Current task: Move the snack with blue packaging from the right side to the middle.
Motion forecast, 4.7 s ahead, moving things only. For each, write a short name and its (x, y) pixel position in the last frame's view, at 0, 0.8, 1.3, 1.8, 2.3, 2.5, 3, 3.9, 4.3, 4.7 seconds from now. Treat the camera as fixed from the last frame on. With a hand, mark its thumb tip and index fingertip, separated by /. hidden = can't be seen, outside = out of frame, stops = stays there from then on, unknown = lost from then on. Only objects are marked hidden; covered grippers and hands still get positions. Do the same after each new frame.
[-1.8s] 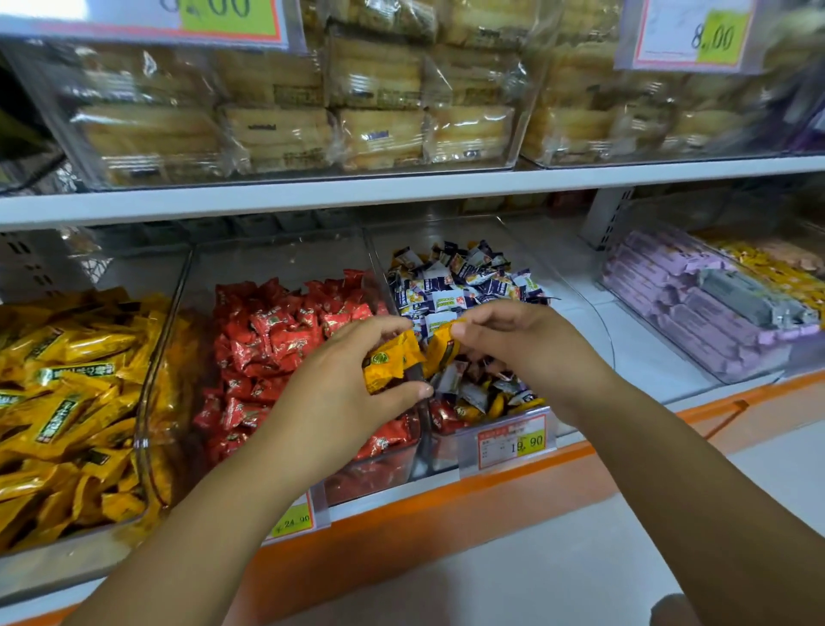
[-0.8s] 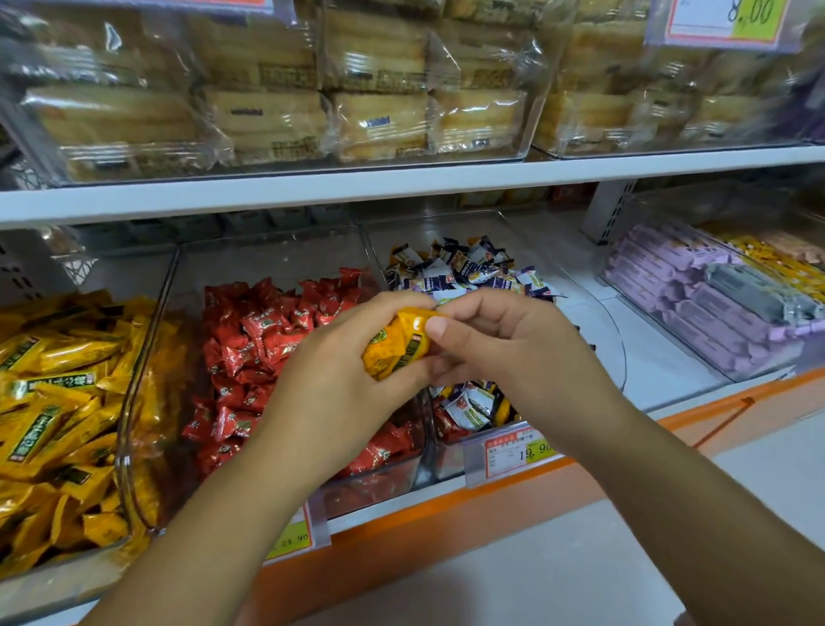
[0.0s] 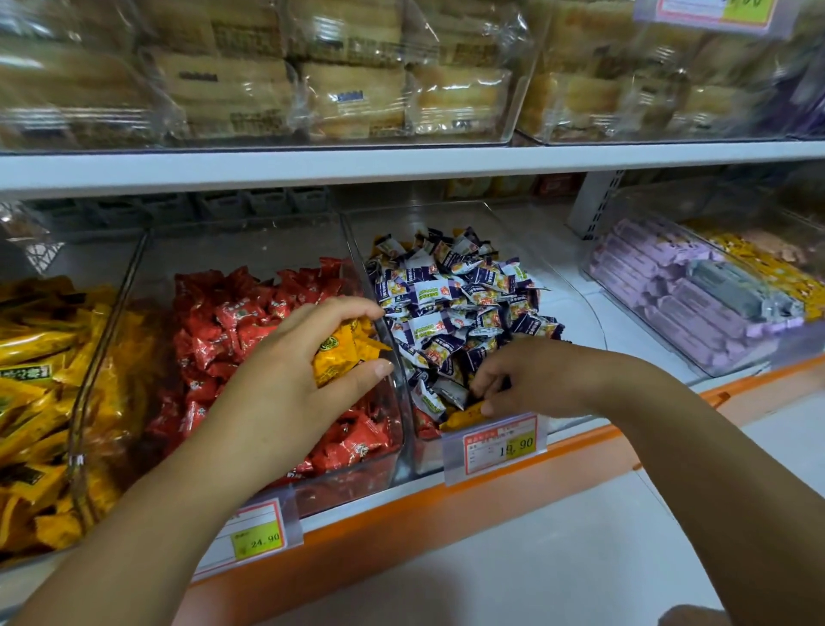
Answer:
bunch of yellow wrapped candies: (346, 350) (352, 345) (338, 354) (336, 350) (328, 351) (330, 354) (332, 352) (324, 351) (188, 352) outside
yellow wrapped candy: (467, 417) (392, 344) (379, 352) (377, 348) (369, 347) (369, 351) (373, 349) (363, 348) (239, 340) hidden
yellow wrapped candy: hidden hidden (436, 384) (454, 389) (481, 368) (460, 382) (454, 391) (487, 339) (397, 301) (54, 260)
left hand: (389, 370)/(393, 313) (395, 373)/(392, 330) (381, 377)/(374, 345) (378, 372)/(371, 344) (372, 373)/(365, 343) (371, 376)/(366, 341) (374, 374)/(369, 344) (366, 372)/(359, 338) (245, 370)/(228, 322) outside
right hand: (475, 403)/(463, 395) (424, 350)/(427, 341) (452, 411)/(422, 344) (450, 405)/(456, 393) (454, 403)/(444, 370) (426, 415)/(420, 372) (412, 415)/(417, 365) (450, 358)/(440, 316) (367, 307)/(350, 261) outside/(17, 229)

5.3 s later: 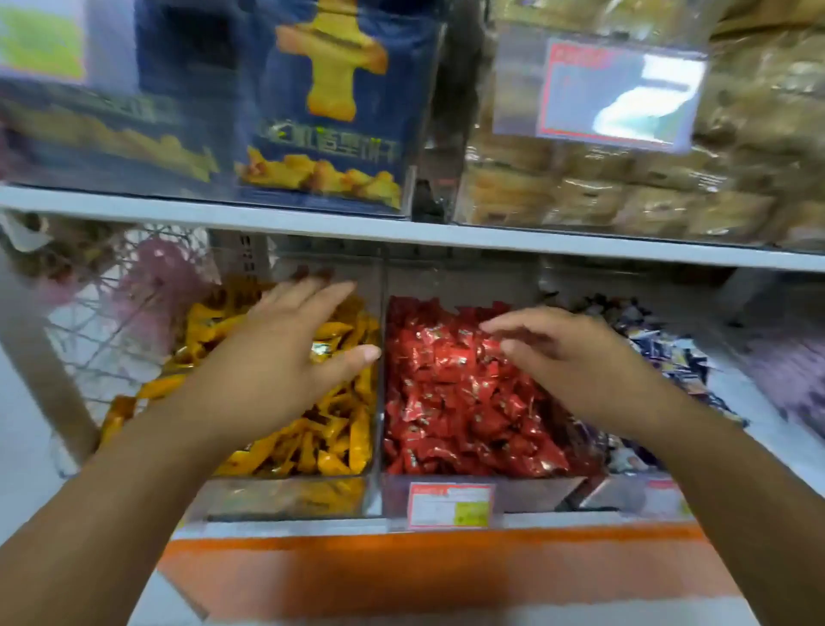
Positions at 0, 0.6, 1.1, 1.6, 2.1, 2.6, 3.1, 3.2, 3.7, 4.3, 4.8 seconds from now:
yellow wrapped candy: hidden (704, 480) (714, 457) (599, 344) (582, 349) (580, 356) (580, 348) (588, 348) (625, 374) (588, 367) (585, 374)
yellow wrapped candy: hidden hidden hidden hidden hidden hidden (671, 400) (665, 389) (662, 358) (609, 344) (607, 354)
left hand: (394, 347)/(359, 270) (691, 440)/(673, 368) (681, 437)/(670, 383) (635, 346)/(610, 332) (607, 361)/(605, 347) (608, 368)/(604, 360) (602, 359)/(604, 357) (603, 358)/(610, 358) (674, 386)/(673, 350) (622, 371)/(617, 367) (634, 378)/(613, 380)
right hand: (495, 344)/(471, 333) (723, 466)/(744, 490) (718, 441)/(718, 434) (659, 386)/(637, 391) (614, 415)/(618, 392) (617, 422)/(616, 395) (642, 416)/(648, 389) (652, 403)/(656, 380) (672, 376)/(664, 329) (681, 452)/(635, 398) (672, 448)/(650, 419)

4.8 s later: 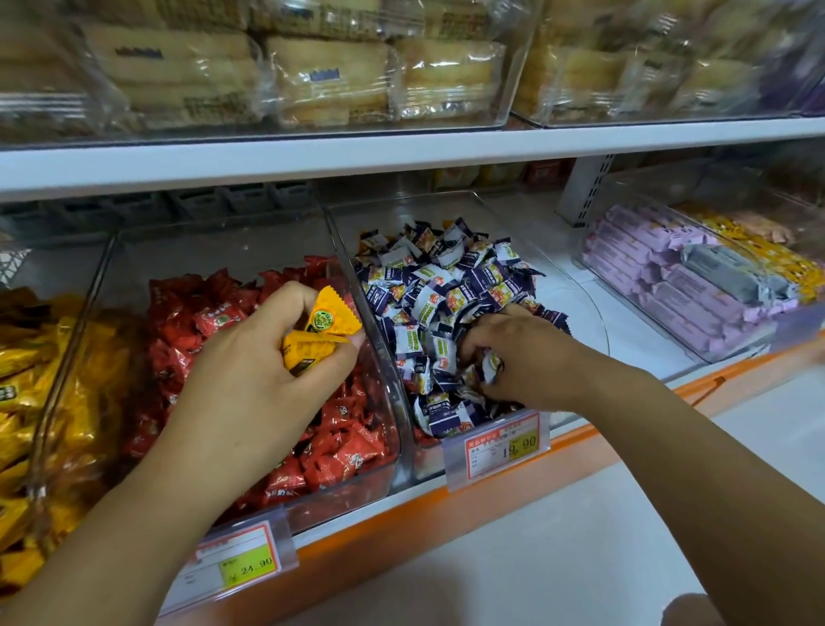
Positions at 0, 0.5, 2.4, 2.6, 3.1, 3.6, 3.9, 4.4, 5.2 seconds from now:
yellow wrapped candy: (312, 348) (334, 346) (321, 343) (321, 342) (334, 341) (339, 353) (47, 303) hidden hidden
yellow wrapped candy: (330, 315) (347, 316) (317, 308) (314, 308) (327, 307) (336, 322) hidden hidden hidden
yellow wrapped candy: hidden hidden hidden (518, 375) (509, 342) (395, 335) (98, 292) hidden hidden
left hand: (368, 338)/(346, 347) (375, 347)/(371, 325) (371, 362)/(361, 305) (367, 362)/(354, 312) (397, 361)/(361, 308) (406, 375)/(376, 311) (106, 313)/(43, 299) (39, 367)/(44, 312) (395, 384)/(386, 286)
right hand: (475, 381)/(454, 356) (466, 344)/(456, 305) (492, 392)/(505, 372) (505, 390)/(495, 367) (512, 320)/(488, 326) (412, 310)/(410, 276) (447, 315)/(437, 295) (400, 354)/(374, 331) (527, 358)/(504, 315)

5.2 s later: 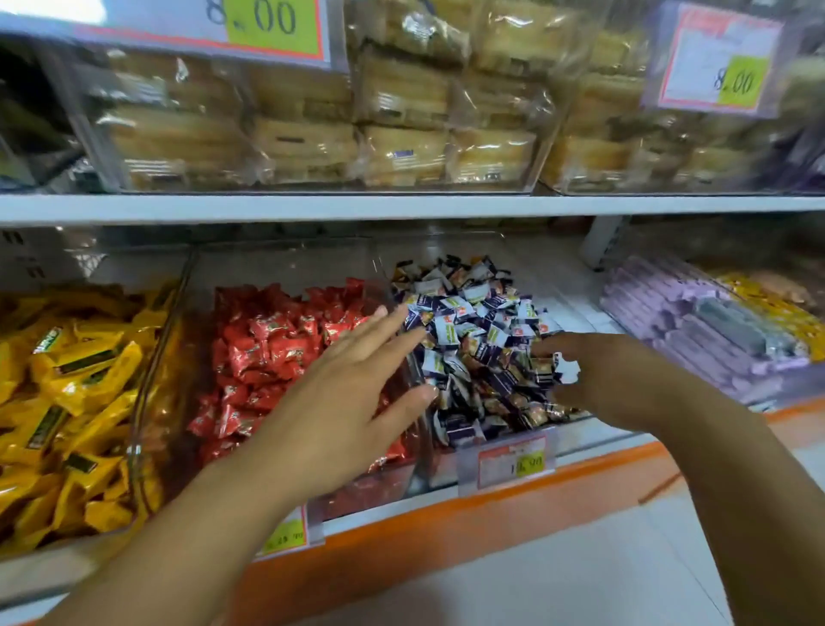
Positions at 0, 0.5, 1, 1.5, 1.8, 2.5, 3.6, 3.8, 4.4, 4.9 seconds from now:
handful of blue and white wrapped candies: (531, 368) (511, 373) (512, 311) (478, 302) hidden hidden hidden hidden hidden hidden
yellow wrapped candy: hidden hidden hidden (498, 336) (498, 336) (439, 335) (291, 303) (256, 307) (376, 352) (376, 332)
red wrapped candy: hidden hidden (488, 350) (471, 324) (471, 324) hidden (465, 308) (340, 316) hidden hidden
left hand: (434, 389)/(430, 310) (451, 402)/(452, 331) (451, 402)/(446, 340) (446, 403)/(449, 343) (451, 399)/(448, 333) (456, 338)/(450, 311) (318, 296)/(334, 288) (291, 296)/(307, 286) (421, 361)/(429, 311) (422, 342)/(431, 305)
right hand: (545, 386)/(527, 346) (488, 427)/(499, 333) (488, 328)/(492, 303) (502, 298)/(488, 267) (507, 351)/(503, 336) (447, 352)/(453, 309) (464, 310)/(475, 311) (358, 313)/(368, 284) (523, 370)/(517, 356) (529, 311)/(525, 320)

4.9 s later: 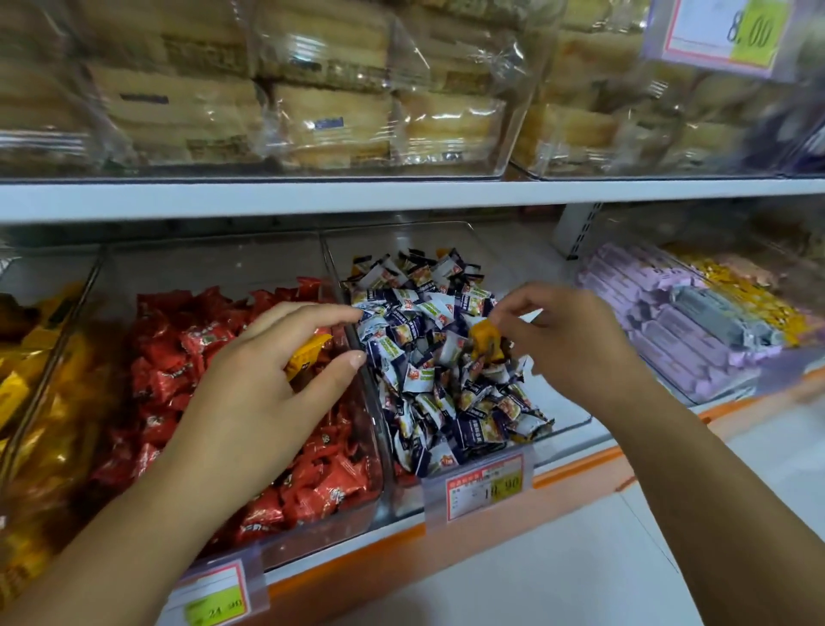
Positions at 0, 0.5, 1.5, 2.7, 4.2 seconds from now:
yellow wrapped candy: (307, 352) (308, 338) (317, 368) (296, 385) (293, 401)
yellow wrapped candy: (486, 339) (346, 315) (340, 365) (321, 379) (317, 395)
red wrapped candy: hidden hidden hidden (429, 356) (421, 448)
left hand: (365, 360)/(377, 313) (372, 336)/(380, 315) (368, 387)/(387, 349) (346, 400)/(368, 368) (341, 418)/(365, 382)
right hand: (494, 310)/(490, 322) (490, 289)/(477, 290) (383, 452)/(377, 434) (415, 365)/(409, 344) (407, 482)/(384, 467)

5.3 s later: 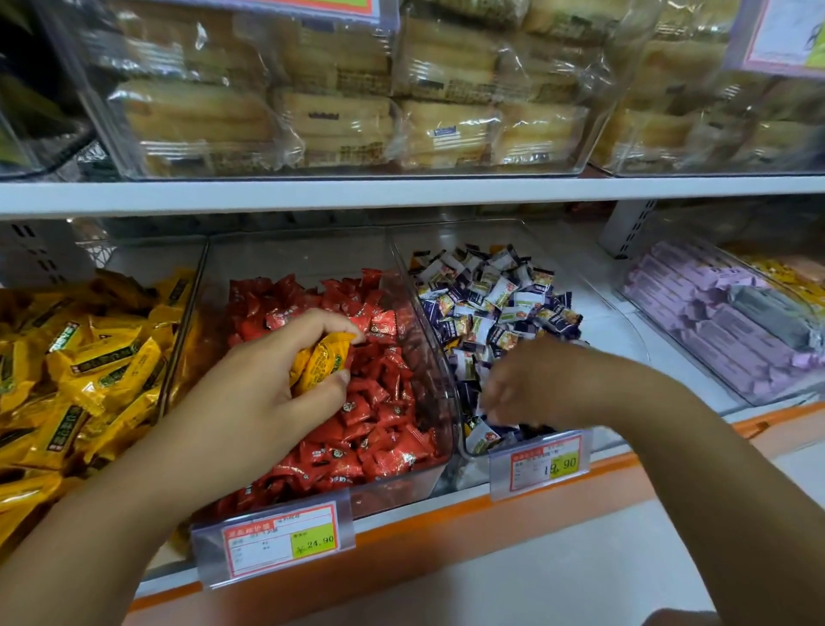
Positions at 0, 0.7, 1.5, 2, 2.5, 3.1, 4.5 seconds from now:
yellow wrapped candy: (307, 365) (363, 367) (405, 340) (368, 335) (367, 349) (366, 332) (369, 339)
yellow wrapped candy: (329, 360) (382, 363) hidden hidden hidden hidden hidden
yellow wrapped candy: hidden (472, 393) (452, 331) (395, 316) (396, 331) (395, 317) (389, 329)
yellow wrapped candy: hidden hidden hidden (444, 365) (450, 367) (464, 317) (417, 336)
left hand: (357, 375)/(371, 346) (408, 382)/(422, 348) (475, 369)/(454, 327) (418, 337)/(423, 321) (418, 353)/(422, 333) (414, 320)/(424, 312) (436, 349)/(437, 321)
right hand: (482, 407)/(481, 414) (456, 402)/(453, 378) (460, 328)/(464, 296) (484, 374)/(470, 361) (446, 378)/(420, 323) (477, 324)/(485, 295) (468, 307)/(473, 272)

